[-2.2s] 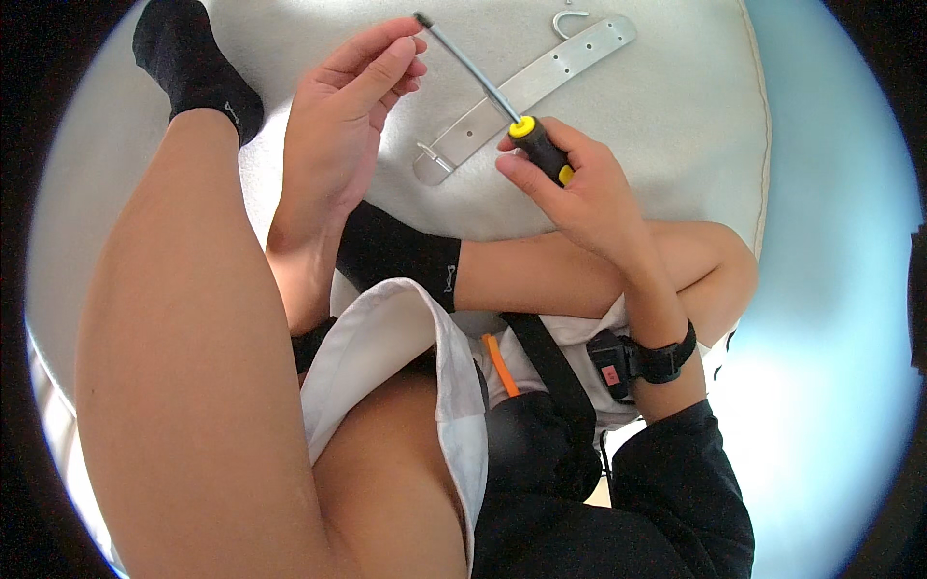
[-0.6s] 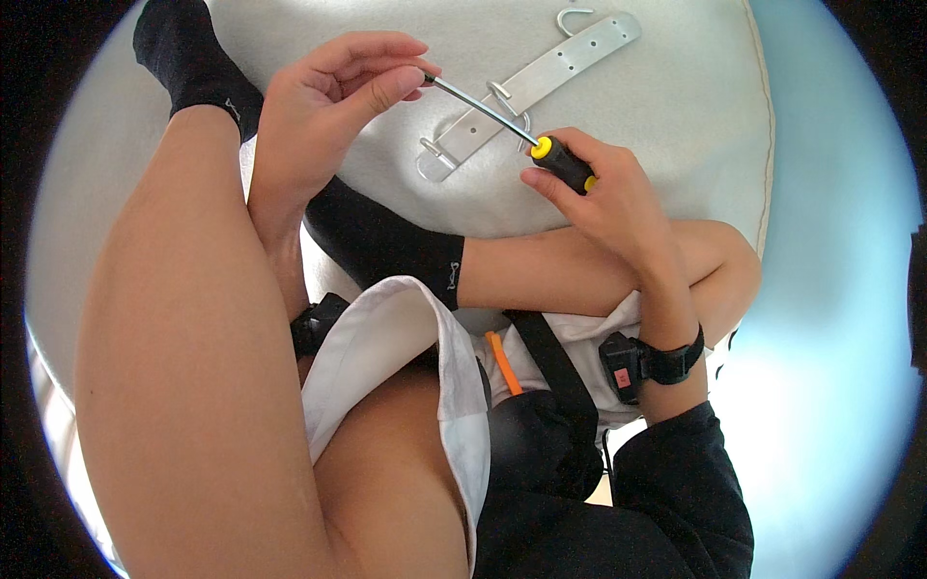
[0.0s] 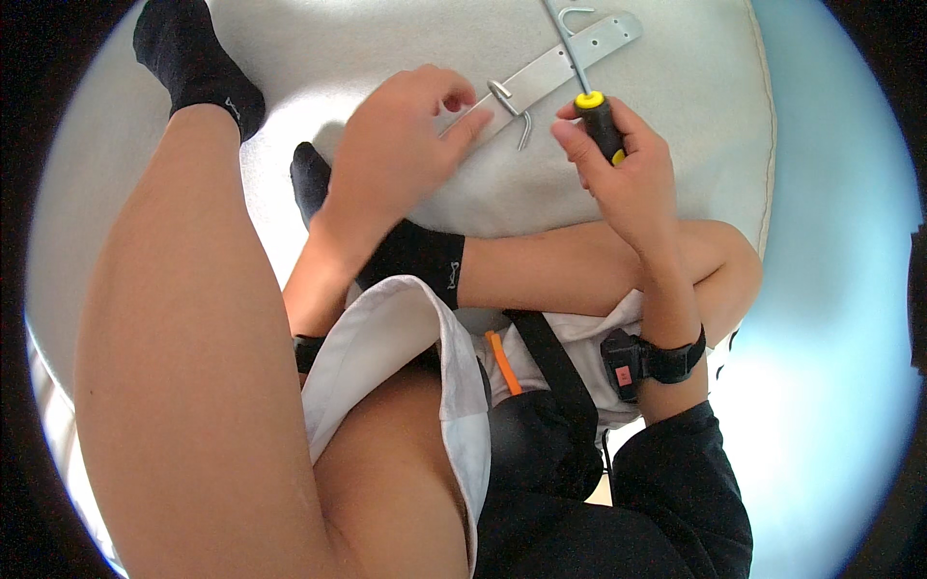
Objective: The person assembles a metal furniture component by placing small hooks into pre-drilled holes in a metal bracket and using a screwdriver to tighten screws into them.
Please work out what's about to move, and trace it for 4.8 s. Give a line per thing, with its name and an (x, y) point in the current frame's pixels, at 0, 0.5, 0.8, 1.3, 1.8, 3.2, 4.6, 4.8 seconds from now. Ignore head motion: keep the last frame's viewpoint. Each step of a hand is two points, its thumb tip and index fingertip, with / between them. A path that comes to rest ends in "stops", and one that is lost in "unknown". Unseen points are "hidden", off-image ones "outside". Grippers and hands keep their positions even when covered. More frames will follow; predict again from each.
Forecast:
black and yellow screwdriver: (592, 107) (616, 101) (619, 101) (601, 212) (584, 188) (568, 193) (579, 180) (576, 182)
long metal bracket with holes: (530, 85) (520, 68) (511, 44) (532, 45) (539, 56) (535, 72) (531, 65) (531, 65)
left hand: (482, 122)/(464, 88) (457, 101)/(448, 93) (448, 64)/(428, 48) (476, 83)/(478, 33) (482, 93)/(505, 39) (472, 106)/(496, 59) stops
right hand: (551, 125)/(563, 117) (575, 115)/(573, 111) (583, 124)/(584, 109) (596, 256)/(615, 197) (581, 228)/(602, 178) (573, 245)/(602, 213) (583, 224)/(611, 198) (578, 227)/(608, 198)

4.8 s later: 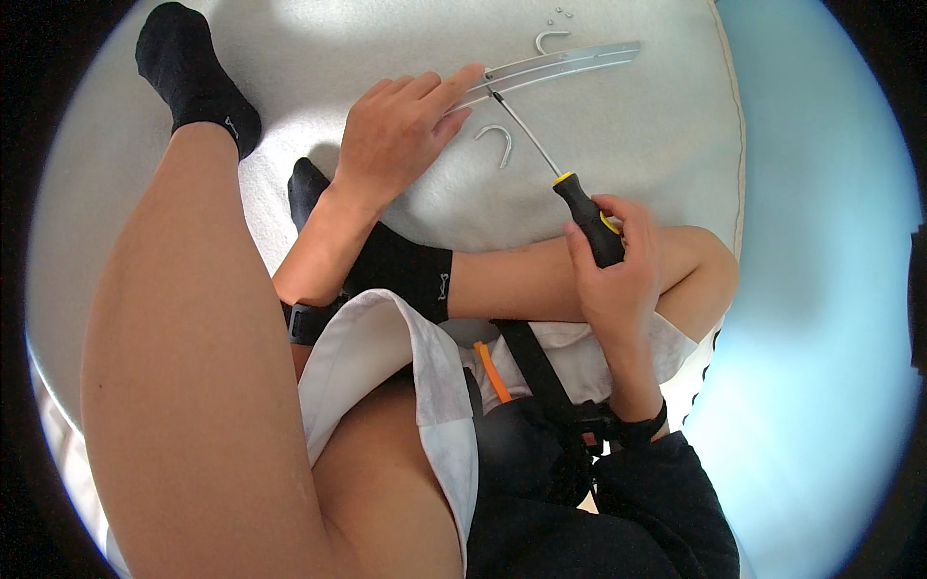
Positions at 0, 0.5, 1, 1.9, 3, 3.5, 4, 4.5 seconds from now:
black and yellow screwdriver: (568, 185) (555, 192) (566, 175) (548, 184) (563, 157) (534, 101) (537, 41) outside
long metal bracket with holes: (519, 75) (517, 76) (519, 67) (510, 70) (504, 56) (461, 28) (466, 31) (455, 21)
left hand: (461, 114)/(481, 67) (459, 113)/(481, 67) (460, 107)/(477, 63) (455, 104)/(470, 62) (449, 96)/(460, 57) (414, 71)/(405, 32) (445, 65)/(425, 25) (429, 64)/(411, 21)
right hand: (573, 229)/(600, 198) (589, 210)/(563, 209) (574, 205)/(585, 196) (579, 200)/(547, 202) (566, 183)/(580, 159) (578, 146)/(605, 99) (569, 17)/(631, 44) outside

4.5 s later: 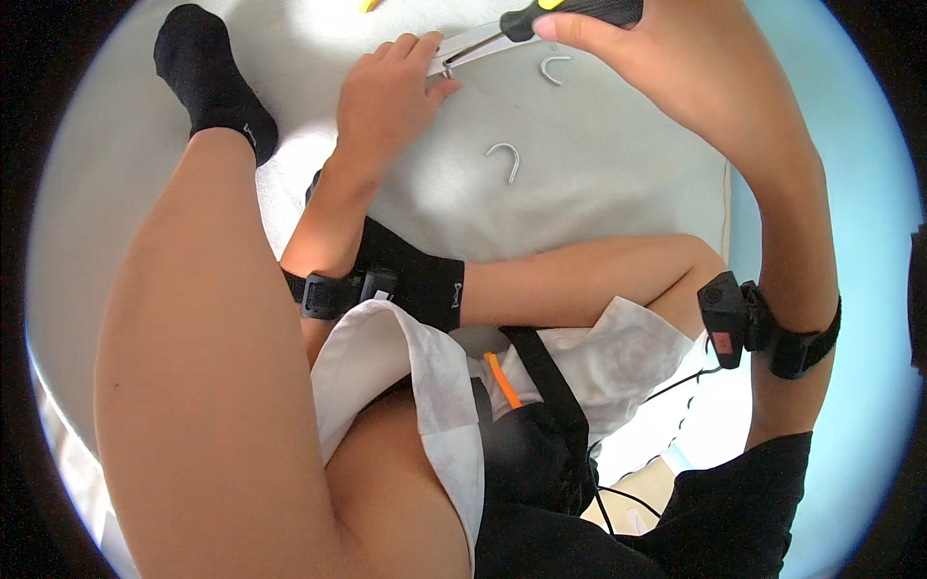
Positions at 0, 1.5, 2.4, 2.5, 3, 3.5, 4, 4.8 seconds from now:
black and yellow screwdriver: (524, 23) (510, 28) (507, 23) (521, 22) (488, 24) (481, 19) (463, 22) (467, 27)
long metal bracket with holes: (475, 42) (492, 45) stops
left hand: (449, 82)/(434, 39) (469, 81)/(458, 41) stops
right hand: (566, 22)/outside (539, 15)/outside (547, 20)/outside (578, 21)/outside (604, 12)/(542, 1) outside outside (485, 14)/outside

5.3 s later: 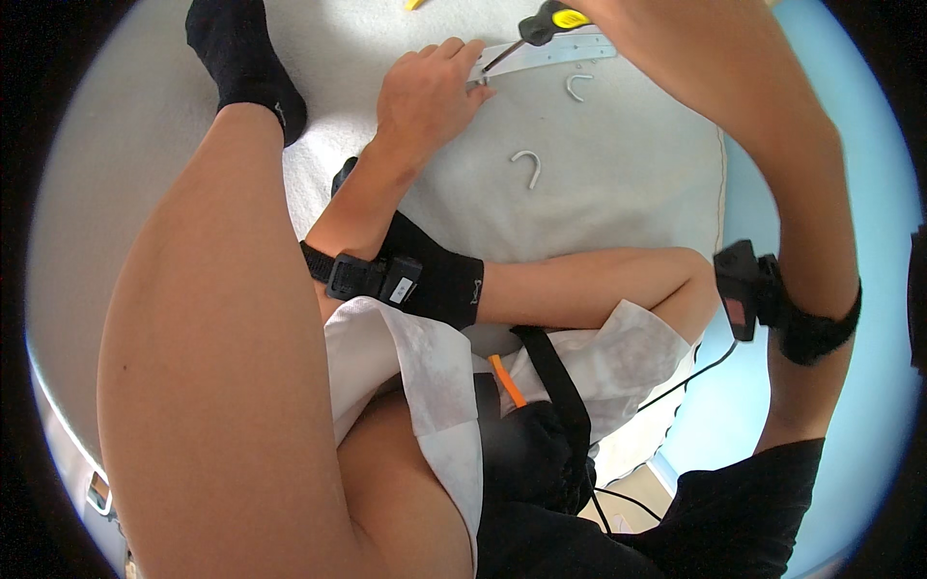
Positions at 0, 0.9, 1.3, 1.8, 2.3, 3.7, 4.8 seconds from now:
black and yellow screwdriver: (539, 28) (536, 39) (546, 44) (539, 73) (661, 63) (673, 111) (644, 119)
long metal bracket with holes: (507, 58) (507, 62) (505, 62) (498, 73) (526, 71) (469, 62) (469, 62)
small metal hook: (574, 84) (574, 84) (574, 84) (574, 84) (574, 84) (574, 84) (580, 106)
left hand: (488, 90)/(482, 46) (483, 91)/(482, 52) (484, 93)/(481, 53) (471, 99)/(475, 60) (480, 106)/(479, 66) (576, 104)/(567, 86) (502, 53)/(473, 30)
right hand: (599, 4)/outside (568, 23)/(621, 19) (582, 40)/(619, 45) (558, 84)/(590, 81) (692, 112)/(687, 107) (652, 102)/(637, 98) (609, 113)/(592, 119)

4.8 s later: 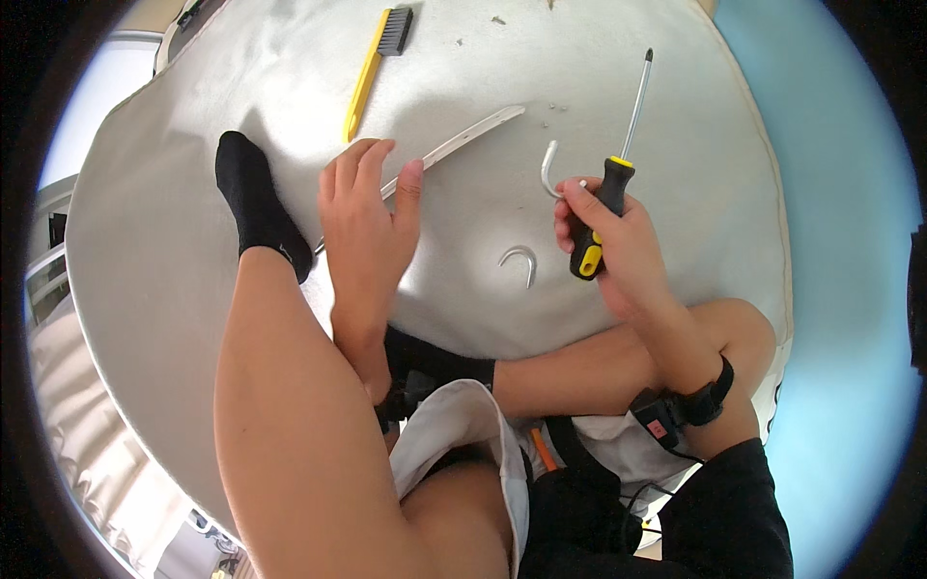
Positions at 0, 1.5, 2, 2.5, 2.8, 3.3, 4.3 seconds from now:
black and yellow screwdriver: (618, 171) (612, 161) (596, 167) (618, 156) (606, 175) (584, 163) (586, 170)
long metal bracket with holes: (416, 168) (480, 208) (486, 222) (461, 217) (465, 216) (469, 213) (472, 212)
small metal hook: (549, 172) hidden (540, 170) (538, 153) (538, 150) (538, 211) hidden
left hand: (423, 167)/(391, 149) (536, 227)/(498, 171) (543, 190)/(543, 171) (509, 170)/(508, 170) (511, 164)/(513, 167) (512, 168)/(515, 162) (519, 177)/(519, 165)
right hand: (568, 184)/(557, 193) (596, 166)/(570, 177) (586, 184)/(564, 207) (554, 184)/(553, 163) (538, 203)/(547, 177) (538, 208)/(545, 192) (536, 209)/(543, 190)

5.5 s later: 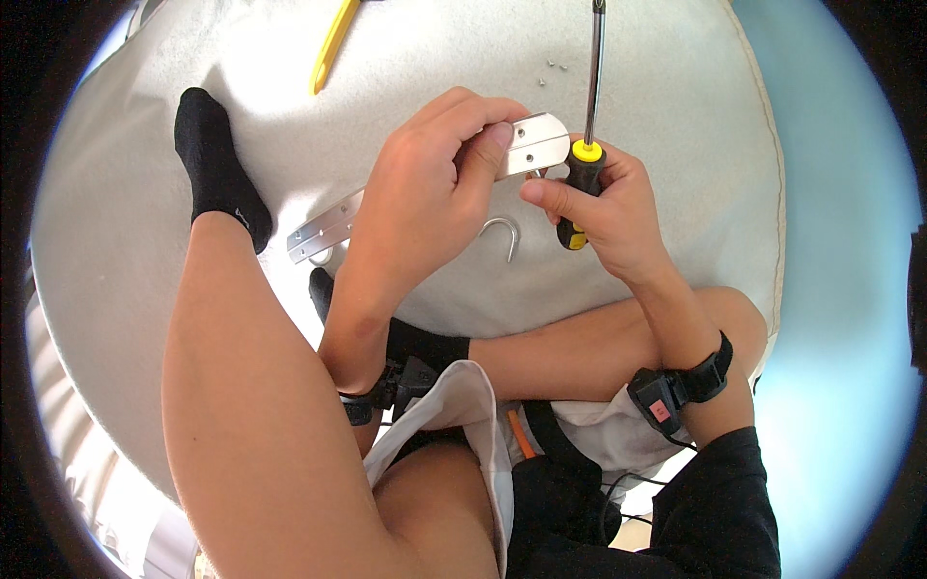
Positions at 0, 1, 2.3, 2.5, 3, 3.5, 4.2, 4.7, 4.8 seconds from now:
black and yellow screwdriver: (587, 155) (592, 155) (605, 162) (595, 158) (583, 152) (577, 145) stops
long metal bracket with holes: (449, 177) (448, 178) (443, 183) (433, 185) (402, 187) stops
right hand: (521, 194)/(530, 173) (523, 196)/(529, 156) (522, 194)/(537, 165) (520, 191)/(534, 166) (537, 152)/(537, 151) (535, 143)/(531, 151) stops

